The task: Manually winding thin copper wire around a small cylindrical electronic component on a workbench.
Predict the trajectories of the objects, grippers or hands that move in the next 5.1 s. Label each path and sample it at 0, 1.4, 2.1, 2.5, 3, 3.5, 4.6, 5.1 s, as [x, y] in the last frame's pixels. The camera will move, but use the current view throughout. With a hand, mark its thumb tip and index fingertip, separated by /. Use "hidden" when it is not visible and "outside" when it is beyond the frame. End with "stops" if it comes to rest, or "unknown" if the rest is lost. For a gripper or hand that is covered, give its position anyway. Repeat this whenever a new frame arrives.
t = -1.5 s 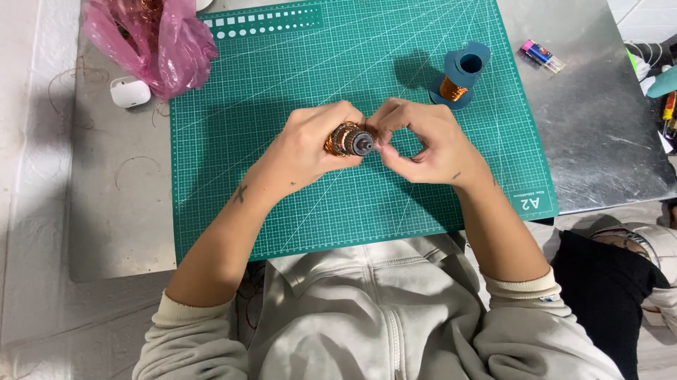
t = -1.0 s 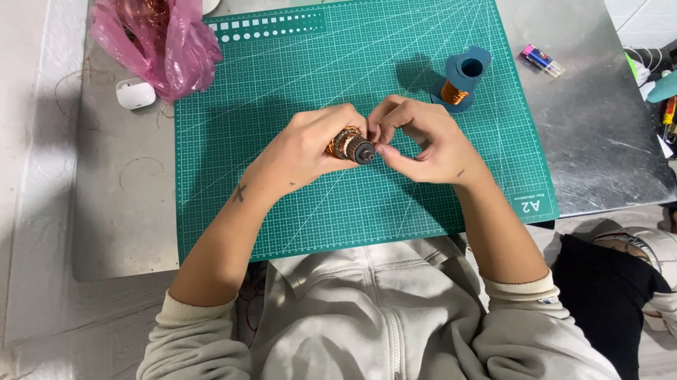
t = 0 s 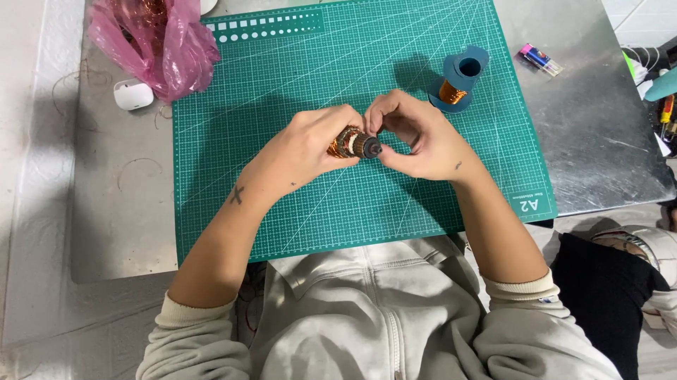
copper-wound motor armature: [345, 142] [335, 133] [329, 124] [333, 127] [305, 101] [318, 108] [319, 108] [322, 112]
left hand: [362, 158]/[357, 140] [367, 132]/[360, 131] [357, 128]/[353, 127] [361, 135]/[360, 134] [331, 108]/[329, 106] [339, 112]/[330, 111] [347, 119]/[351, 114] [349, 119]/[351, 119]
right hand: [374, 147]/[374, 130] [379, 125]/[375, 124] [373, 123]/[376, 133] [371, 120]/[369, 125] [385, 109]/[375, 110] [369, 116]/[361, 109] [367, 115]/[361, 108] [361, 130]/[357, 111]

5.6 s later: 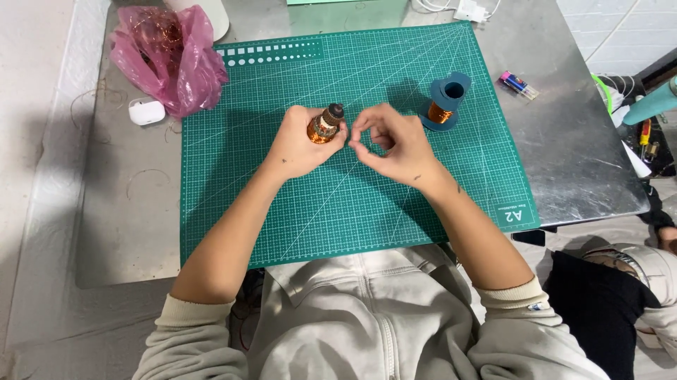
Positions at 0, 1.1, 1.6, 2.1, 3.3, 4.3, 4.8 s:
copper-wound motor armature: [324, 127] [307, 108] [338, 150] [349, 110] [365, 98] [363, 107] [362, 106]
left hand: [345, 135]/[340, 142] [316, 125]/[314, 120] [339, 165]/[334, 157] [326, 116]/[334, 91] [333, 116]/[320, 108] [341, 119]/[332, 102] [333, 118]/[320, 103]
right hand: [356, 143]/[358, 129] [381, 129]/[364, 104] [344, 164]/[332, 145] [342, 127]/[336, 92] [352, 108]/[353, 77] [347, 116]/[351, 88] [347, 116]/[350, 88]

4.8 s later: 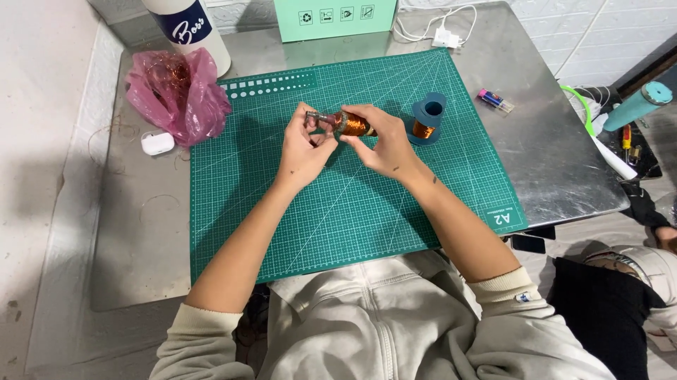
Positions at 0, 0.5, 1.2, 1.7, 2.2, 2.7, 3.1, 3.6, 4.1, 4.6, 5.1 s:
copper-wound motor armature: [354, 125] [355, 126] [354, 126] [360, 115] [353, 121] [352, 125] [365, 112] [385, 98] [407, 89] [400, 95] [359, 125]
left hand: [329, 138]/[317, 125] [333, 135]/[317, 124] [331, 143]/[320, 130] [331, 147]/[318, 132] [338, 132]/[322, 121] [333, 142]/[318, 131] [334, 148]/[319, 135] [346, 144]/[349, 140] [350, 147]/[354, 144] [346, 145]/[348, 146] [316, 122]/[317, 102]
right hand: [341, 134]/[342, 110] [343, 135]/[343, 111] [341, 136]/[342, 111] [350, 124]/[349, 101] [341, 133]/[343, 106] [340, 137]/[342, 110] [352, 121]/[356, 98] [368, 106]/[380, 81] [393, 94]/[410, 72] [385, 100]/[401, 76] [353, 137]/[351, 111]

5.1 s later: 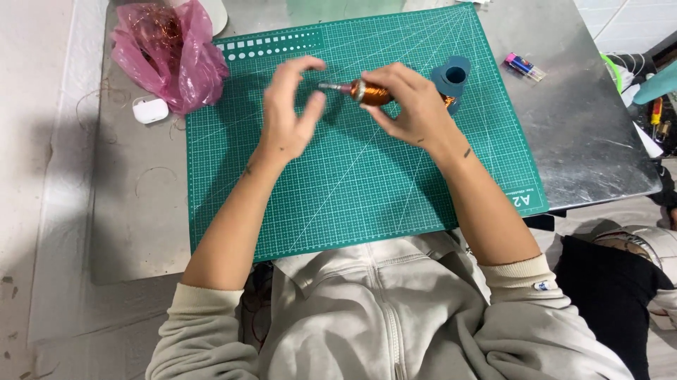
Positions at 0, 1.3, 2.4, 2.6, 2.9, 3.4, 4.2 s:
copper-wound motor armature: [371, 92] [347, 97] [327, 78] [325, 77] [342, 89] [340, 86] [328, 84]
left hand: [323, 88]/[325, 63] [354, 108]/[354, 83] [328, 82]/[336, 71] [327, 82]/[331, 63] [346, 98]/[346, 75] [344, 93]/[344, 73] [336, 97]/[328, 70]
right hand: [364, 106]/[363, 75] [358, 111]/[362, 87] [358, 110]/[353, 83] [361, 107]/[357, 81] [353, 101]/[357, 68] [357, 93]/[364, 69] [351, 115]/[360, 127]

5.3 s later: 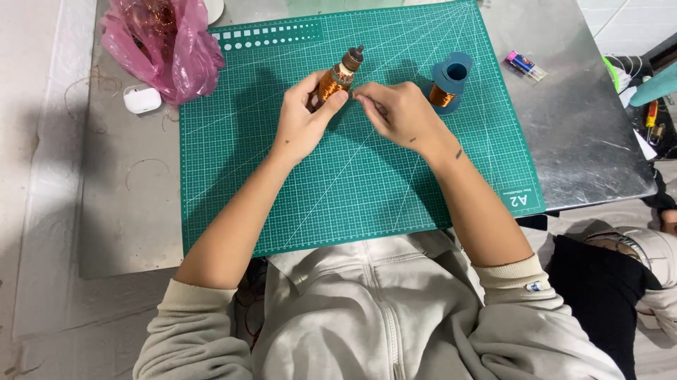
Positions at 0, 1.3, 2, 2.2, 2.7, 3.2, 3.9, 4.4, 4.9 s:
copper-wound motor armature: [333, 85] [326, 98] [326, 95] [330, 93] [323, 97] [309, 89] [309, 90] [315, 95] [313, 94]
left hand: [346, 92]/[346, 83] [347, 101]/[341, 91] [344, 103]/[344, 85] [348, 103]/[345, 80] [344, 102]/[340, 92] [331, 95]/[329, 86] [331, 95]/[329, 90] stops
right hand: [359, 101]/[355, 102] [359, 104]/[360, 104] [360, 106]/[360, 105] [362, 104]/[362, 104] [364, 101]/[364, 102] [367, 95]/[370, 95] [367, 84]/[368, 90] [359, 91]/[357, 89] [361, 97]/[352, 93]

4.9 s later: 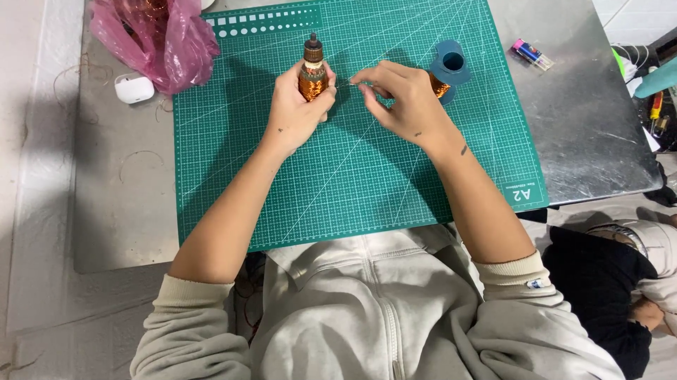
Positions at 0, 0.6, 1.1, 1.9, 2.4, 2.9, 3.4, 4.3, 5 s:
copper-wound motor armature: [313, 83] [318, 87] [318, 85] [323, 88] [316, 83] [325, 88] [320, 88] [332, 96] [332, 92]
left hand: [336, 89]/[332, 83] [341, 94]/[336, 88] [342, 90]/[338, 88] [343, 98]/[342, 89] [337, 94]/[336, 82] [347, 97]/[345, 89] [344, 94]/[342, 89] [346, 108]/[345, 95] [350, 110]/[354, 96]
right hand: [363, 87]/[354, 83] [362, 91]/[356, 91] [355, 95]/[353, 90] [348, 108]/[350, 110] [353, 107]/[353, 104] [348, 101]/[355, 101] [351, 100]/[345, 90] [357, 103]/[351, 101] [364, 96]/[369, 111]

